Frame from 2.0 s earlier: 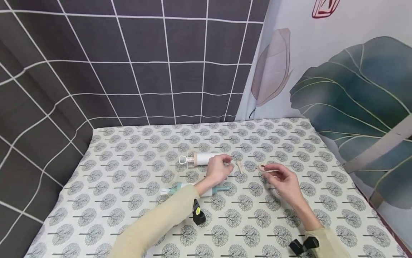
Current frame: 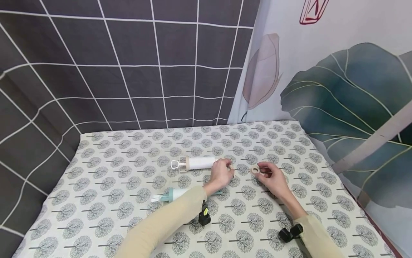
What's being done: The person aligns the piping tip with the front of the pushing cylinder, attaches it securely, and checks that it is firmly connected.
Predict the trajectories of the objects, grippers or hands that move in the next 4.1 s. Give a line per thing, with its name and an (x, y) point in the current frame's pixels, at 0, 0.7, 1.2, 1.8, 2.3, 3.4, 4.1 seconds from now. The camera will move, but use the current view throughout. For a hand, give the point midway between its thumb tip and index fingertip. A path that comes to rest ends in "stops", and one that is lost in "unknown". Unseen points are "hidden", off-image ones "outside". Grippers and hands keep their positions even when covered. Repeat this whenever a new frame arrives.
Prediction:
beige screw collar ring: (255, 171) (256, 170) (255, 170) (256, 171) (255, 171) (249, 172) (244, 172)
left hand: (235, 167) (237, 168) (236, 169) (234, 170) (233, 169) (230, 169) (226, 169)
right hand: (260, 171) (258, 171) (257, 171) (260, 172) (259, 172) (254, 175) (249, 175)

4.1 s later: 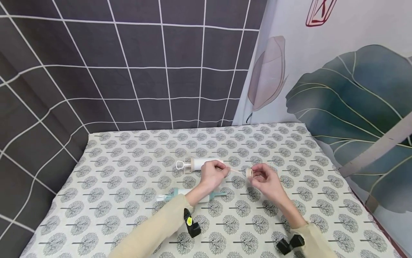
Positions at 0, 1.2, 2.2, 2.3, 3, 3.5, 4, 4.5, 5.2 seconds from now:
beige screw collar ring: (249, 173) (240, 172) (235, 172) stops
left hand: (231, 170) (231, 171) (230, 172) (230, 172) (231, 176) (233, 178) (230, 174) (230, 174) (215, 166)
right hand: (253, 177) (244, 175) (238, 174) stops

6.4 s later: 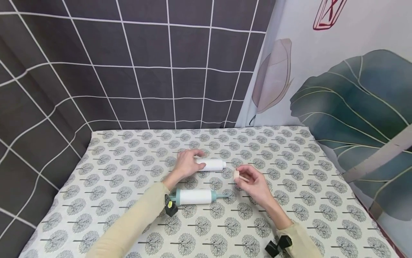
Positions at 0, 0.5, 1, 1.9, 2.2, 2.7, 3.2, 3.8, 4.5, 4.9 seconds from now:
white piping syringe cylinder with beige cap: (206, 165) (206, 165) (206, 165) (204, 165) (203, 166) (202, 170) (202, 173) stops
long thin beige piping tip: (243, 178) (243, 178) (243, 178) (242, 177) (241, 176) (239, 176) (235, 176) stops
beige screw collar ring: (236, 174) (237, 174) (236, 174) (235, 174) (235, 173) (232, 173) (228, 173) stops
left hand: (207, 160) (208, 162) (207, 164) (204, 164) (204, 165) (203, 171) (203, 173) stops
right hand: (239, 177) (239, 177) (239, 178) (238, 177) (238, 176) (235, 176) (232, 176) (229, 177) stops

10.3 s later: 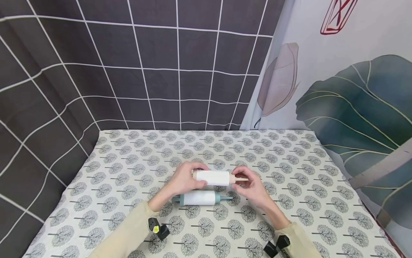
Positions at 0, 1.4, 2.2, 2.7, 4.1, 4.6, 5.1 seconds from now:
right hand: (235, 182) (235, 180) (235, 179) (235, 182) (234, 180) (233, 179) (245, 172)

